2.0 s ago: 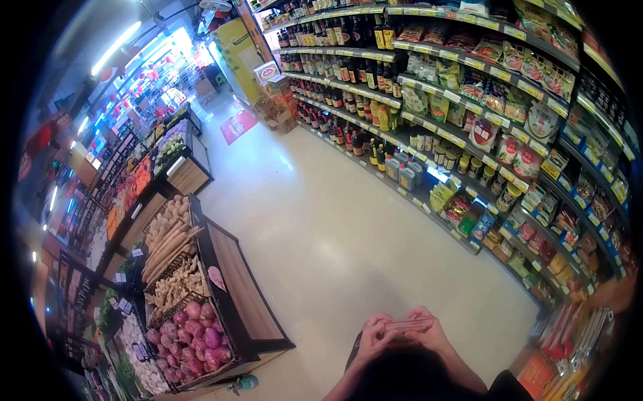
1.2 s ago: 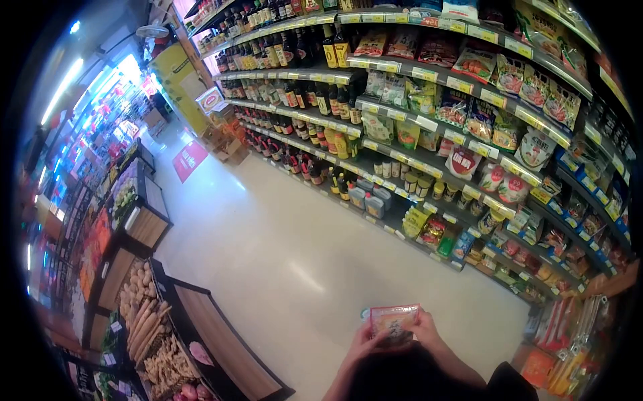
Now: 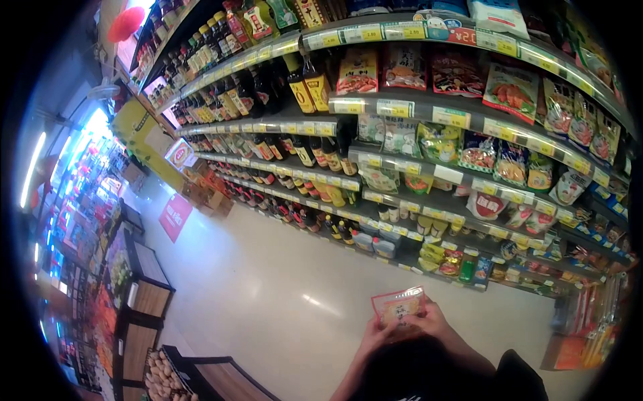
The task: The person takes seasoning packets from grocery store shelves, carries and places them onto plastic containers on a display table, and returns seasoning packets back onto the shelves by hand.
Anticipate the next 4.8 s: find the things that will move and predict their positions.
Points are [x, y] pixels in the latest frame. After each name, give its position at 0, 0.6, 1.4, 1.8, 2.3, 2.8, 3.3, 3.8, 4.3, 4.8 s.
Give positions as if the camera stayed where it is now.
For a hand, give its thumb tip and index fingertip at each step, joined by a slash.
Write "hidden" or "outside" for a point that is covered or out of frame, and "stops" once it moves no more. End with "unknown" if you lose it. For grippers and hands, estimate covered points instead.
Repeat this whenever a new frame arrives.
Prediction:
red-edged clear seasoning packet: [400, 311] [404, 242] [420, 132] [411, 69] [400, 70] [401, 76] stops
small white object: hidden hidden hidden hidden [430, 75] hidden hidden hidden hidden [411, 351]
left hand: [396, 320]/[396, 313] [399, 248]/[401, 242] [397, 138]/[399, 126] [389, 71]/[376, 65] [388, 85]/[384, 76] [365, 108]/[361, 105] [390, 255]/[393, 256] [360, 274]/[362, 271] [370, 311]/[371, 305] [407, 355]/[405, 351]
right hand: [405, 320]/[404, 305] [409, 249]/[410, 238] [415, 148]/[418, 140] [409, 67]/[426, 76] [409, 81]/[433, 78] [415, 232]/[411, 218] [398, 258]/[399, 250] [368, 279]/[364, 271] [373, 308]/[375, 301] [413, 354]/[409, 347]

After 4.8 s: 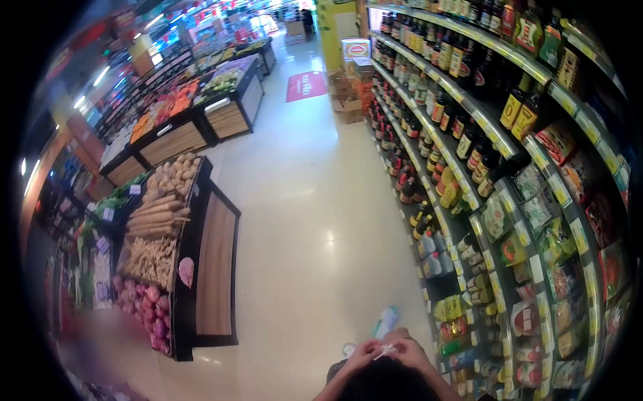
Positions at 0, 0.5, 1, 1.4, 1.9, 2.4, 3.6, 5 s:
small white object: [388, 350] [364, 360] [347, 391] outside hidden hidden hidden hidden
left hand: [382, 349]/[383, 345] [355, 366]/[357, 364] [340, 399]/[339, 395] outside outside outside outside outside
right hand: [388, 353]/[391, 345] [366, 367]/[365, 359] [348, 394]/[349, 391] outside outside outside outside outside

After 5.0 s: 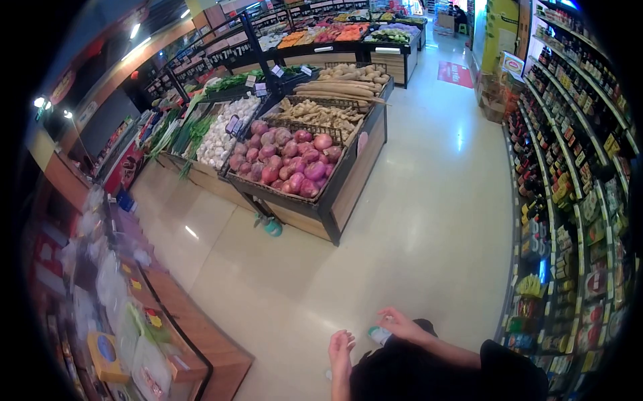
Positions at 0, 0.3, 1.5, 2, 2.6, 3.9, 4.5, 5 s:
small white object: hidden hidden hidden hidden hidden [351, 353] [337, 359] [310, 374]
left hand: [343, 335]/[346, 332] [344, 336]/[346, 332] [324, 347]/[328, 344] [317, 351]/[321, 348] [314, 352]/[318, 350] [314, 355]/[318, 352] [301, 359]/[305, 356] [275, 370]/[279, 366]
right hand: [378, 322]/[379, 315] [378, 323]/[378, 315] [356, 345]/[360, 335] [346, 351]/[350, 342] [340, 353]/[345, 343] [339, 356]/[345, 346] [325, 363]/[333, 351] [296, 377]/[305, 364]

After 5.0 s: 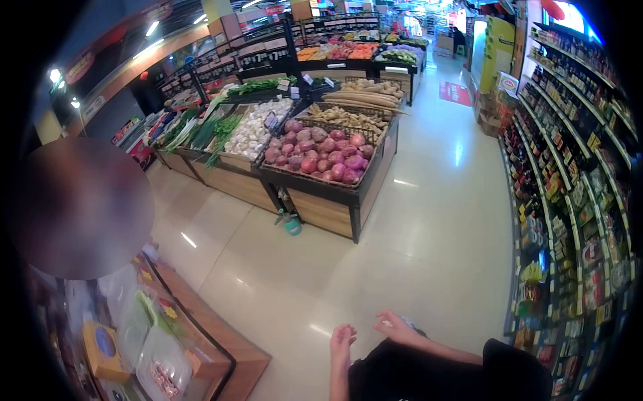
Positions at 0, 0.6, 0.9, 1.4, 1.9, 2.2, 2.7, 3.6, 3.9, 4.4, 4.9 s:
red-edged clear seasoning packet: [159, 373] [159, 373] [159, 373] [159, 373] [159, 373] [159, 373] [156, 373] [201, 395] outside outside outside
small white object: [386, 323] [328, 364] [297, 376] [242, 370] [193, 366] [172, 370] hidden hidden hidden hidden hidden
left hand: [347, 329]/[349, 326] [295, 379]/[298, 375] [274, 395]/[277, 392] [228, 391]/[231, 389] [191, 391]/[191, 390] [166, 391]/[164, 393] [160, 385]/[159, 387] [194, 400]/[199, 397] outside outside outside
right hand: [375, 327]/[378, 316] [320, 370]/[319, 360] [297, 379]/[286, 374] [243, 371]/[235, 371] [191, 370]/[189, 367] [169, 374]/[169, 371] [162, 381]/[167, 377] outside outside outside outside

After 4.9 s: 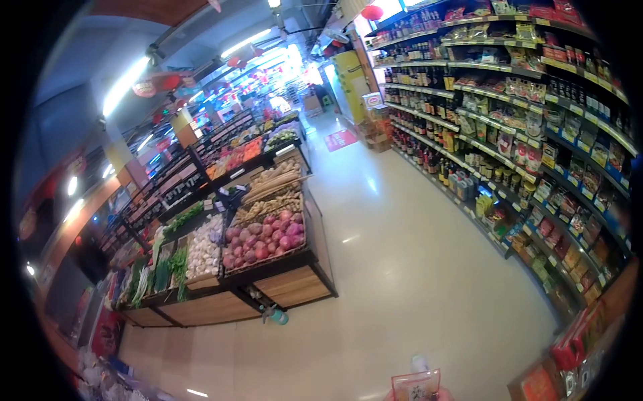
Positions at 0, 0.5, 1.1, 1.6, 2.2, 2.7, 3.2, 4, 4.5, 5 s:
red-edged clear seasoning packet: [416, 388] [453, 322] [458, 294] [463, 258] [480, 230] [467, 214] [441, 194] [434, 182] [441, 176] [450, 171]
left hand: outside/[406, 389] [445, 329]/[441, 318] [448, 300]/[446, 290] [453, 258]/[451, 257] [470, 225]/[469, 227] [463, 205]/[461, 208] [436, 187]/[436, 189] [429, 172]/[430, 174] [436, 164]/[437, 167] [445, 161]/[446, 166]
right hand: [419, 399]/[419, 393] [453, 333]/[453, 327] [458, 302]/[459, 296] [464, 261]/[462, 257] [481, 228]/[478, 226] [468, 209]/[467, 208] [439, 185]/[440, 185] [435, 173]/[437, 175] [442, 166]/[445, 165] [451, 155]/[452, 154]

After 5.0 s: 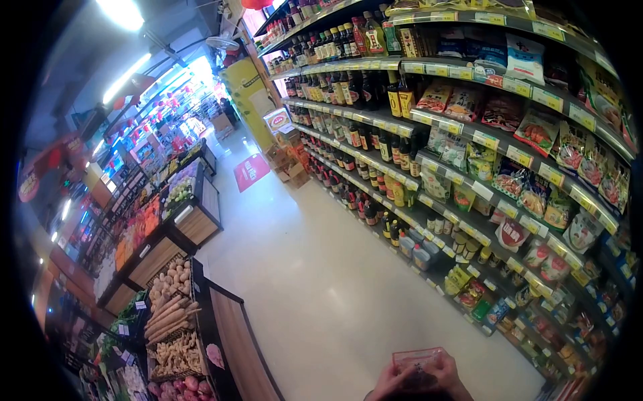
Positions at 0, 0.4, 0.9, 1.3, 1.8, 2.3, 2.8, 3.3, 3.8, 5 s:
red-edged clear seasoning packet: [418, 364] [419, 347] [411, 343] [409, 327] [387, 284] [421, 238] [464, 109] [468, 113] [467, 118] [467, 118]
small white object: hidden hidden hidden hidden hidden hidden [471, 106] hidden hidden [461, 241]
left hand: [410, 368]/[411, 366] [417, 347]/[418, 344] [416, 343]/[416, 343] [408, 321]/[406, 324] [379, 288]/[380, 284] [405, 235]/[406, 226] [450, 105]/[441, 91] [458, 115]/[456, 98] [440, 205]/[439, 199] [457, 243]/[456, 239]
right hand: [424, 367]/[427, 355] [428, 353]/[429, 346] [427, 349]/[424, 343] [417, 339]/[416, 332] [387, 285]/[391, 278] [411, 232]/[419, 225] [457, 111]/[474, 111] [466, 112]/[481, 97] [458, 226]/[461, 215] [465, 236]/[465, 235]

